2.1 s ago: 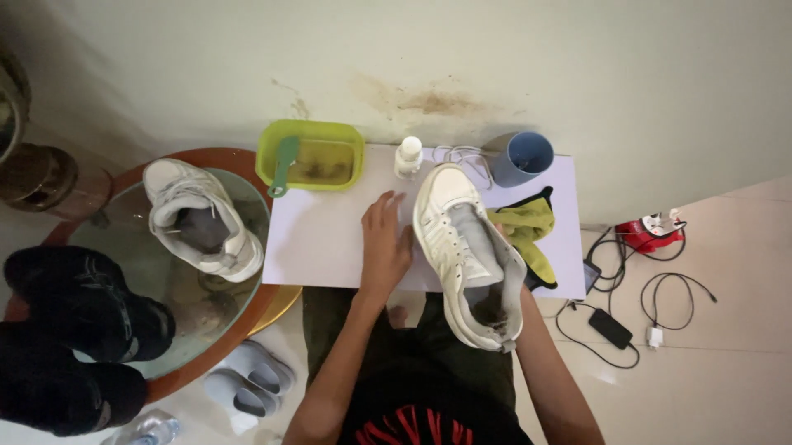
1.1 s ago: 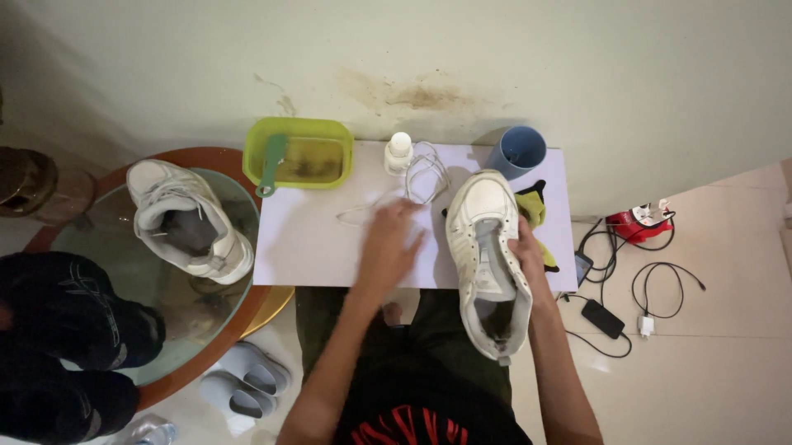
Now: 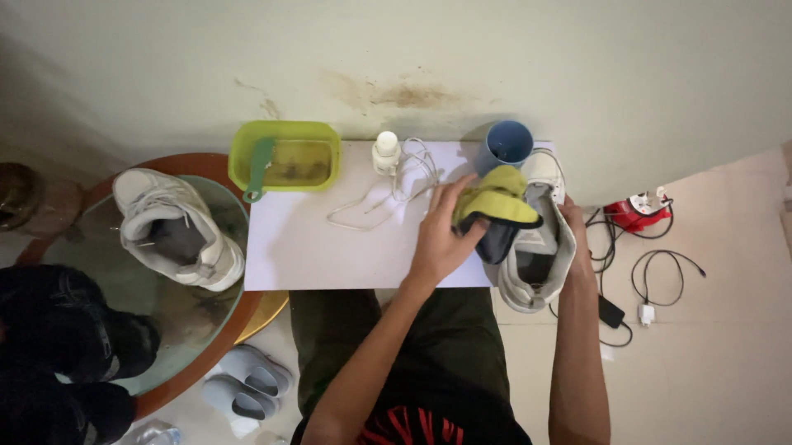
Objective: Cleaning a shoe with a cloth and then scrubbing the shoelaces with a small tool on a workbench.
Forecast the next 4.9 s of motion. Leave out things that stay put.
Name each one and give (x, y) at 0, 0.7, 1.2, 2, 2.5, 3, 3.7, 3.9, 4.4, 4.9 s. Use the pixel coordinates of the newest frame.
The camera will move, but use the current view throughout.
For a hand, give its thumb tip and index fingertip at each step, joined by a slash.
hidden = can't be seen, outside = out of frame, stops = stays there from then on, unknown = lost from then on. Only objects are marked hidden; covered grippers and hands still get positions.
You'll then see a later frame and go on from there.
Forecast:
yellow-green and black cloth: (496, 210) (546, 210) (534, 209) (532, 187) stops
loose white shoelace: (398, 185) (398, 185) (409, 178) (399, 195) (403, 195) (410, 189) (397, 200) (402, 203) (396, 211) (377, 230)
left hand: (483, 221)/(473, 175) (541, 237)/(548, 201) (413, 216)/(416, 198) (356, 234)/(353, 219) (326, 221)/(327, 222) (326, 234)/(318, 209) (356, 224)/(347, 207) (395, 222)/(389, 200) (341, 208)/(352, 199) (336, 207)/(336, 192)
right hand: (548, 198)/(548, 195) (558, 189)/(555, 202) (556, 252)/(566, 192) (464, 255)/(441, 242) (421, 224)/(417, 223) (452, 213)/(445, 200) (408, 229)/(400, 222) (427, 225)/(417, 215) (446, 213)/(444, 206) (409, 231)/(404, 214)

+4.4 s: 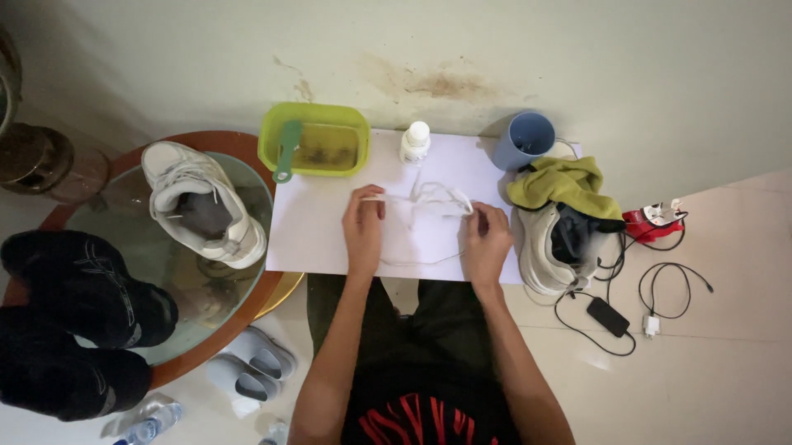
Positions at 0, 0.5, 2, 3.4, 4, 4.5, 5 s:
loose white shoelace: (428, 205) (407, 224) (415, 215) (430, 228) (439, 210) (439, 220) (450, 221)
left hand: (372, 198)/(383, 191) (365, 197)/(366, 183) (361, 195)/(376, 202) (402, 228)/(408, 214) (426, 229)/(423, 229) (434, 227)/(432, 226) (438, 232)/(434, 230)
right hand: (474, 212)/(472, 205) (437, 227)/(434, 210) (398, 246)/(387, 221) (436, 238)/(435, 235) (463, 218)/(456, 211) (448, 238)/(440, 219) (467, 216)/(461, 224)

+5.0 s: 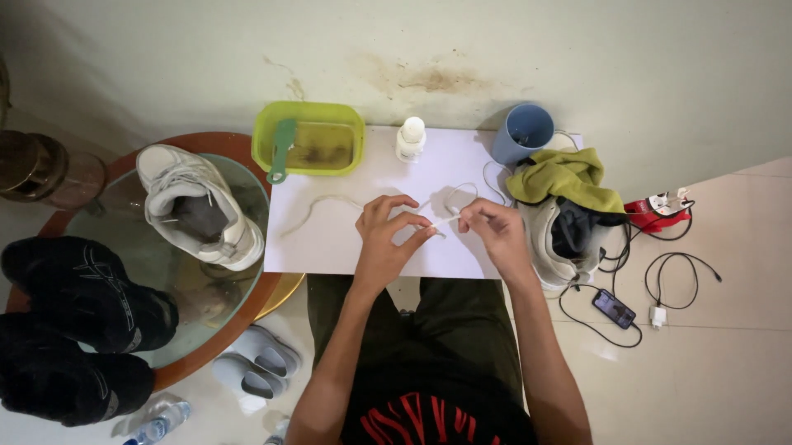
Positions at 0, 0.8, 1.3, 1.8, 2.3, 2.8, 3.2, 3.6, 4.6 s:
loose white shoelace: (445, 219) (431, 218) (441, 222) (446, 215) (453, 219) (456, 223) (455, 216) (450, 203) (446, 217)
left hand: (434, 230)/(430, 229) (431, 225)/(428, 224) (438, 229)/(430, 226) (417, 226)/(408, 221) (441, 237)/(444, 214) (440, 232)/(441, 253) (425, 232)/(428, 246) (425, 226)/(430, 221) (424, 225)/(430, 225)
right hand: (464, 213)/(458, 221) (435, 219)/(437, 214) (447, 219)/(447, 232) (492, 204)/(485, 215) (482, 206)/(479, 222) (477, 205)/(479, 226) (490, 195)/(487, 212) (480, 200)/(474, 213) (467, 203)/(461, 218)

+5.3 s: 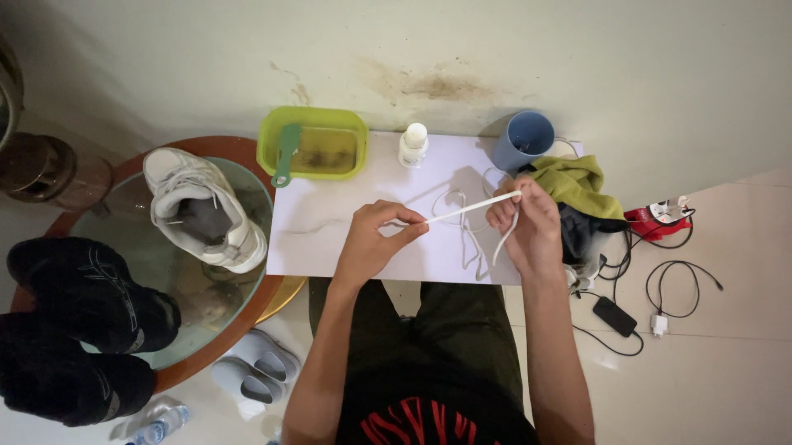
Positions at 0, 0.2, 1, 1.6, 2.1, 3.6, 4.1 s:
loose white shoelace: (468, 210) (470, 208) (462, 199) (428, 218) (442, 217) (451, 210) (448, 212)
left hand: (427, 228)/(427, 223) (426, 228)/(425, 222) (407, 215)/(402, 211) (422, 222)/(420, 217) (414, 223)/(413, 219) (379, 221)/(380, 217) (365, 219)/(365, 216)
right hand: (524, 189)/(516, 198) (537, 186)/(531, 193) (505, 195)/(493, 177) (433, 216)/(428, 222) (460, 213)/(455, 223) (489, 203)/(483, 215) (489, 209)/(484, 216)

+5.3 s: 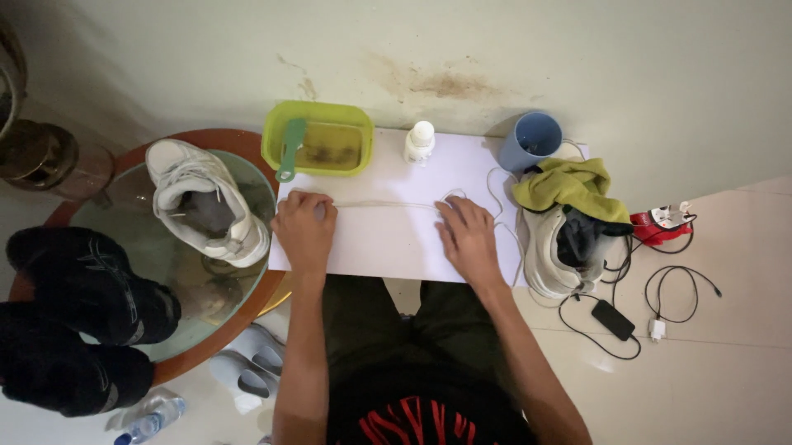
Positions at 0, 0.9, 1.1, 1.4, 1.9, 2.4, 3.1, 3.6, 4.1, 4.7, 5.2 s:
loose white shoelace: (431, 206) (423, 206) (427, 211) (436, 213) (434, 211) (438, 211) (435, 218) (436, 222) stops
small green brush: (292, 148) (292, 148) (292, 148) (291, 137) (315, 158) (309, 152) (373, 216) (370, 226) (363, 218) (327, 210) (378, 227)
left hand: (327, 207)/(327, 206) (324, 193)/(325, 199) (304, 160)/(296, 158) (289, 152)/(282, 155) (311, 172)/(309, 152) (312, 173)/(305, 151) (373, 229)/(370, 209) (365, 243)/(363, 228) (368, 242)/(362, 228) (339, 231)/(336, 214) (370, 243)/(380, 228)
right hand: (441, 223)/(435, 206) (427, 211)/(421, 203) (427, 215)/(426, 213) (418, 220)/(415, 210) (414, 225)/(411, 222) (411, 219)/(409, 220) (414, 229)/(413, 226) (417, 232)/(418, 233) (418, 236)/(420, 237) stops

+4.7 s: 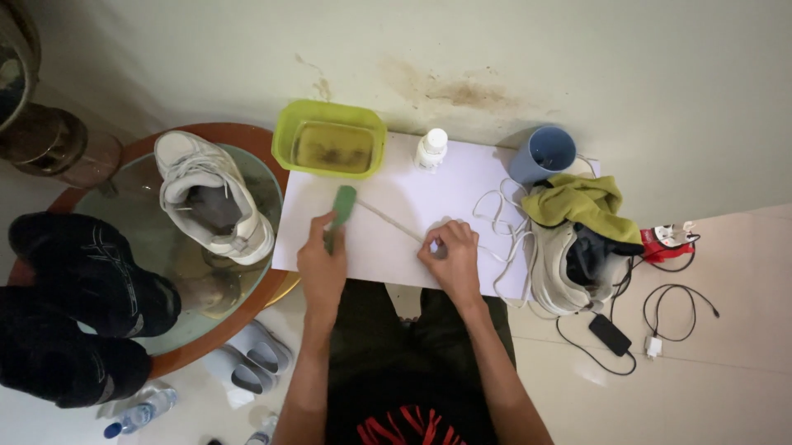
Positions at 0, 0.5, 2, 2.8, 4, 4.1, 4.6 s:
small green brush: (339, 214) (390, 234) (403, 248) (402, 246) (397, 247) (375, 230) (344, 215)
left hand: (348, 234)/(345, 217) (378, 249)/(390, 234) (378, 249)/(392, 239) (380, 248)/(394, 238) (374, 248)/(389, 243) (358, 240)/(373, 232) (340, 232)/(352, 222)

